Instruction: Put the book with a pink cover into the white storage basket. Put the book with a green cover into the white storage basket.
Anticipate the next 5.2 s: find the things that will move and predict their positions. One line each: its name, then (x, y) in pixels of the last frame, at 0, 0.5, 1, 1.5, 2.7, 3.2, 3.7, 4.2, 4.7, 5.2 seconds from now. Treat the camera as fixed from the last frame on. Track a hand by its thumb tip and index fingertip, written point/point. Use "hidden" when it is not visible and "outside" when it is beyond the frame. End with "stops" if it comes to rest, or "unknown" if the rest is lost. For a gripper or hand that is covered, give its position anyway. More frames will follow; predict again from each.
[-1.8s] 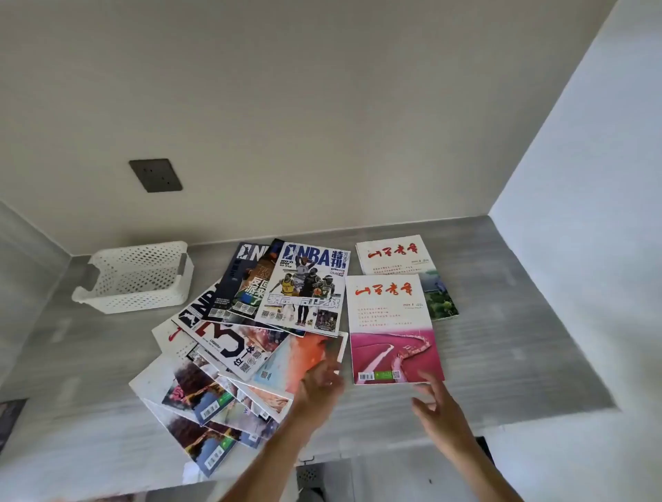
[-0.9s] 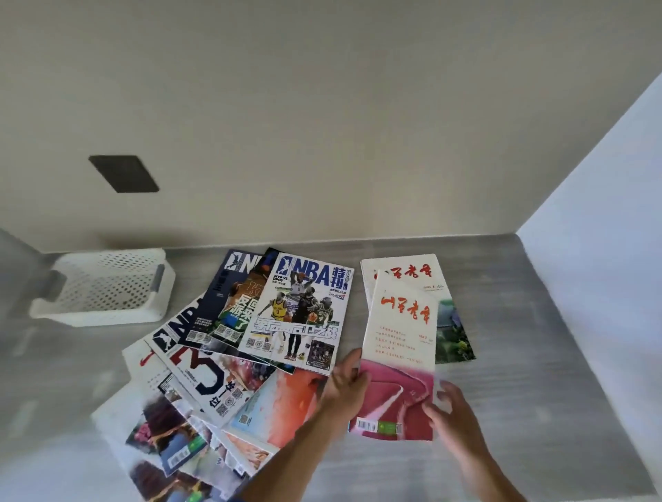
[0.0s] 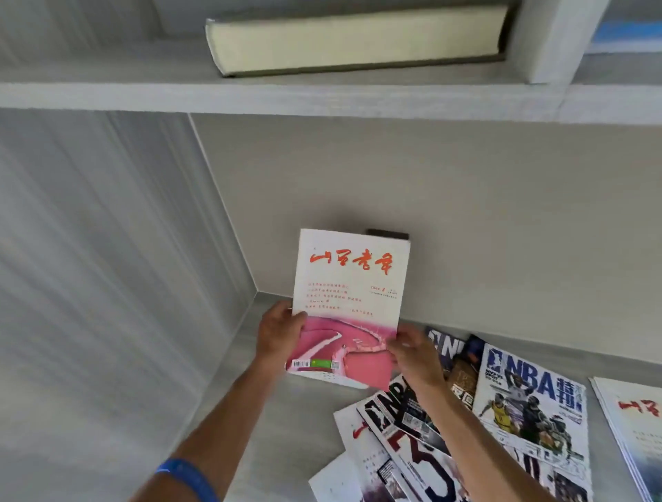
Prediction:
pink and white cover book: (346, 307) (331, 315) (331, 315) (331, 315) (331, 315) (331, 315) (331, 315) (331, 315) hidden hidden
green and white cover book: (639, 435) (639, 435) (639, 435) (639, 435) outside (604, 478) (415, 381) (328, 298) (334, 319) (331, 315)
left hand: (305, 317)/(308, 308) (302, 330)/(299, 315) (333, 375)/(335, 344) outside/(582, 480) outside outside (367, 422)/(383, 420) (295, 323)/(291, 307) (298, 340)/(298, 321) (469, 440)/(467, 401)
right hand: (379, 339)/(383, 331) (344, 353)/(357, 323) (402, 417)/(411, 393) outside outside outside (485, 416)/(485, 410) (347, 334)/(349, 304) (355, 347)/(356, 320) (534, 497)/(538, 463)

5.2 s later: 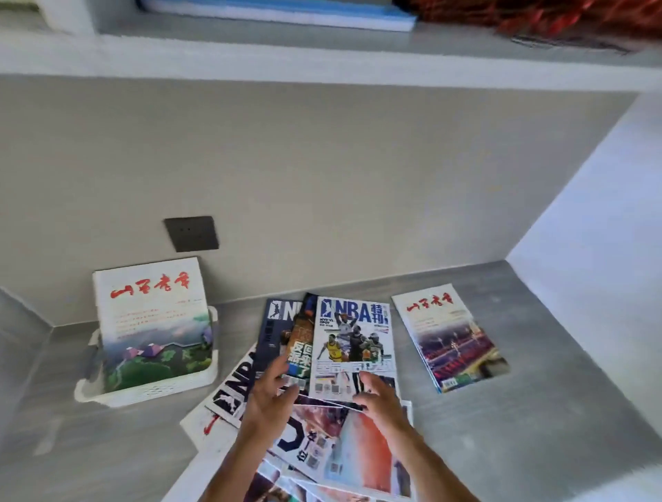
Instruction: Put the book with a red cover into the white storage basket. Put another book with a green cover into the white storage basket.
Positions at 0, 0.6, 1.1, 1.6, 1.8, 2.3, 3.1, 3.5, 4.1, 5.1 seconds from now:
red, purple and white cover book: (448, 335) (438, 337) (434, 400) (439, 408) (453, 384) (438, 361) (179, 314) (152, 308) (157, 320) (157, 320)
left hand: (296, 386)/(291, 354) (416, 424)/(413, 399) (447, 431)/(437, 413) (439, 404)/(444, 394) (452, 401)/(463, 391) (418, 373)/(432, 364) (102, 368)/(92, 348) (94, 357)/(93, 322) (177, 380)/(181, 348) (412, 420)/(421, 400)
right hand: (352, 404)/(356, 377) (444, 383)/(453, 353) (473, 422)/(469, 414) (492, 412)/(495, 410) (492, 394)/(491, 381) (493, 362)/(491, 353) (200, 336)/(205, 312) (165, 332)/(163, 320) (237, 381)/(241, 360) (440, 420)/(453, 384)

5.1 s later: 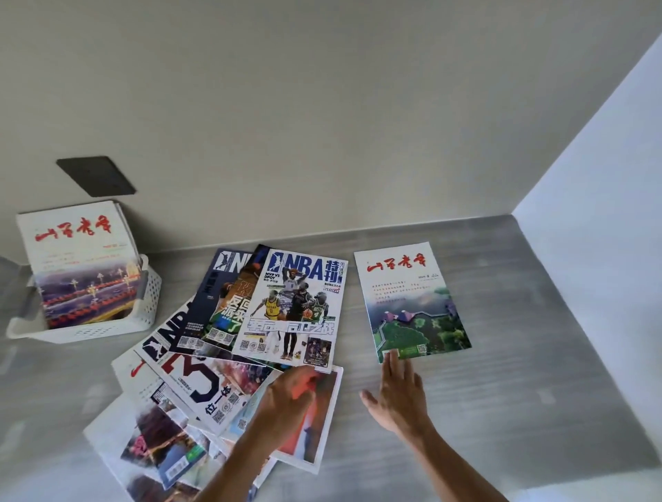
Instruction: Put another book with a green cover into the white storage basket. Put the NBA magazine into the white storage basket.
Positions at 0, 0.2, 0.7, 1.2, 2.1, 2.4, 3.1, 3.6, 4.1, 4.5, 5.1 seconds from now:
green and white cover book: (411, 300) (411, 300) (408, 301) (425, 327) (302, 300) (181, 318) (73, 257) (84, 263) stops
white NBA magazine with blue title: (294, 307) (294, 307) (294, 307) (294, 307) (294, 307) (294, 307) (294, 307) (294, 307) (294, 307) (288, 318) (302, 388)
left hand: (312, 391)/(327, 371) (340, 391)/(348, 369) (386, 337)/(375, 327) (389, 366)/(400, 362) (204, 314)/(222, 311) (69, 352)/(78, 347) outside (44, 345)/(45, 309) (165, 419)/(181, 387) (192, 425)/(202, 391) (257, 390)/(264, 385)
right hand: (363, 391)/(391, 354) (369, 386)/(387, 359) (436, 366)/(445, 342) (442, 337)/(443, 324) (334, 304)/(330, 301) (184, 314)/(178, 310) (63, 288)/(54, 258) (126, 348)/(116, 330) (223, 374)/(239, 345) (247, 397)/(274, 359) (330, 418)/(336, 406)

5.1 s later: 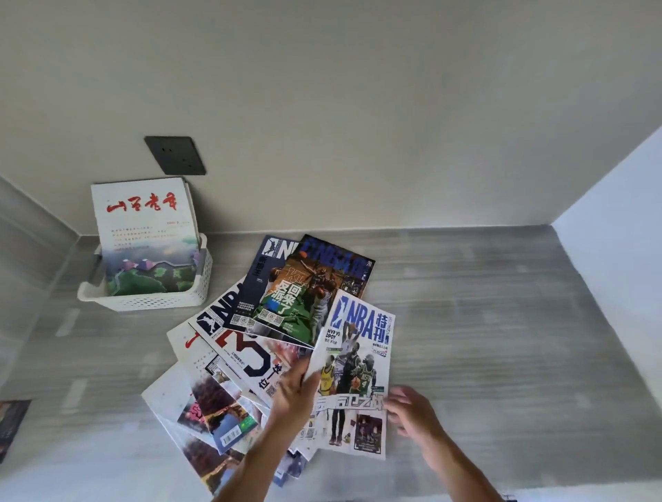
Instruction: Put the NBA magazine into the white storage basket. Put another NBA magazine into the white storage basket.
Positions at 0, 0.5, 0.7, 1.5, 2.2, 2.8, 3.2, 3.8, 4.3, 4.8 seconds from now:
white NBA magazine with blue title: (350, 373) (447, 342) (467, 347) (205, 260) (125, 222) (147, 240) stops
dark NBA magazine with green court: (309, 290) (309, 290) (309, 290) (309, 290) (309, 290) (320, 294) (307, 353) (369, 371) (459, 332) (438, 318)
left hand: (318, 367)/(324, 363) (393, 344)/(401, 352) (412, 336)/(418, 341) (110, 265)/(103, 257) (49, 241)/(37, 226) (140, 293)/(140, 279) (255, 374)/(249, 352) (337, 360)/(351, 355) (404, 332)/(413, 331) (383, 298)/(394, 295)
right hand: (381, 401)/(384, 391) (495, 365)/(495, 351) (513, 371)/(517, 360) (234, 257)/(241, 254) (123, 237)/(136, 212) (250, 331)/(275, 299) (261, 449)/(276, 404) (398, 392)/(408, 378) (511, 362)/(512, 352) (493, 337)/(499, 332)

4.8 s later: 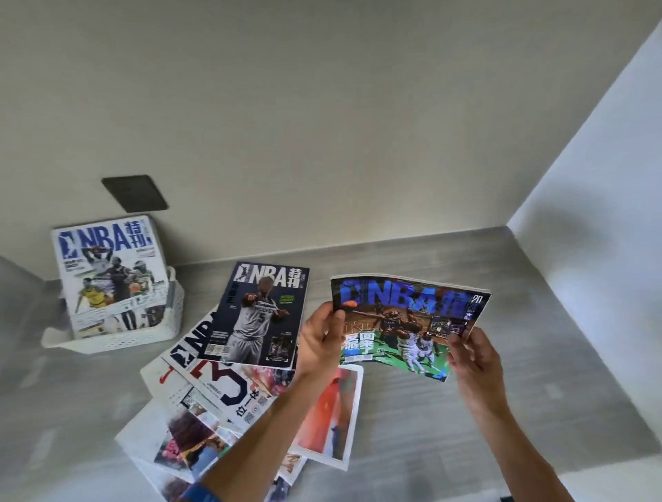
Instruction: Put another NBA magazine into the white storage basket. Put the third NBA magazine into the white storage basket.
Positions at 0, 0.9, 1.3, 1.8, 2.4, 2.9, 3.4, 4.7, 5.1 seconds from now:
dark NBA magazine with green court: (401, 324) (95, 257) (106, 280) stops
navy NBA magazine with Wolves player: (258, 315) (258, 315) (258, 315) (258, 315) (259, 323) (267, 372) (307, 360) (302, 307) (138, 296)
left hand: (341, 310)/(349, 307) (0, 283)/outside (31, 296)/(25, 276) (188, 384)/(196, 363) (255, 396)/(255, 361) (243, 427)/(241, 393) (266, 385)/(268, 368) (215, 302)/(220, 309) (2, 293)/outside
right hand: (447, 336)/(450, 331) (91, 288)/(94, 256) (140, 298)/(124, 282) (267, 393)/(273, 356) (302, 440)/(294, 415) (297, 432)/(294, 395) (337, 415)/(335, 395) (333, 314)/(334, 316) (157, 283)/(160, 296)

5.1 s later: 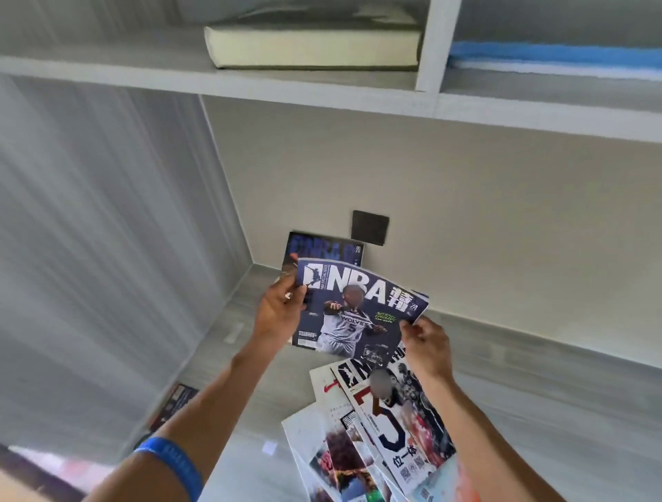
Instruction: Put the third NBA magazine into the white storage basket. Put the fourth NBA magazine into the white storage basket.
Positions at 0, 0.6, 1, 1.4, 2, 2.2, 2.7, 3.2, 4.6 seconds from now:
navy NBA magazine with Wolves player: (354, 315) (312, 279) (311, 298) (315, 284) stops
white NBA magazine with large 3: (395, 416) (395, 416) (395, 416) (407, 407) (413, 418) (411, 413) outside outside (320, 275)
left hand: (301, 284)/(312, 278) (262, 254)/(269, 252) (268, 268)/(268, 261) (304, 348)/(303, 333) (396, 435)/(393, 428) (436, 445)/(425, 421) (578, 479)/(613, 487) (604, 460)/(601, 465) (277, 243)/(276, 245)
right hand: (399, 319)/(398, 331) (349, 278)/(342, 280) (343, 286)/(340, 286) (363, 422)/(385, 398) (420, 461)/(414, 456) (442, 482)/(438, 485) outside outside (351, 256)/(347, 256)

